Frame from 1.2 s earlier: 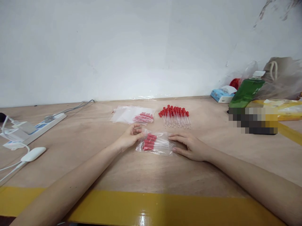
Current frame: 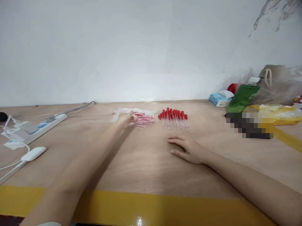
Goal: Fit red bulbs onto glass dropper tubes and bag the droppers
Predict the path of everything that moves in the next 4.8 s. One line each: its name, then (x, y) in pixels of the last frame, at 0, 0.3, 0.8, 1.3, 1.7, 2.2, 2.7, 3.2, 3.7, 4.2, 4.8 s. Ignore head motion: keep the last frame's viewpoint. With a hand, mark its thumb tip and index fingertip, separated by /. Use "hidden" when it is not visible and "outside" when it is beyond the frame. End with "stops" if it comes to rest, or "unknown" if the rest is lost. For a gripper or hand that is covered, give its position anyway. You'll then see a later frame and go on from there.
clear zip bag with red seal line: hidden hidden (125, 116) (122, 152) (149, 149) (147, 150) (148, 148) (150, 148) (151, 147) (152, 146) (158, 147)
glass dropper with red bulb: hidden hidden hidden hidden hidden hidden (179, 114) (180, 136) (172, 138) (164, 147) (162, 151)
right hand: (174, 152)/(167, 142) (173, 152)/(167, 142) (174, 152)/(167, 142) (173, 152)/(167, 142) (174, 141)/(171, 134) (170, 110)/(173, 108) (173, 105)/(174, 106) (188, 125)/(189, 126) (179, 132)/(182, 132) (171, 149)/(172, 147) (172, 147)/(172, 151)

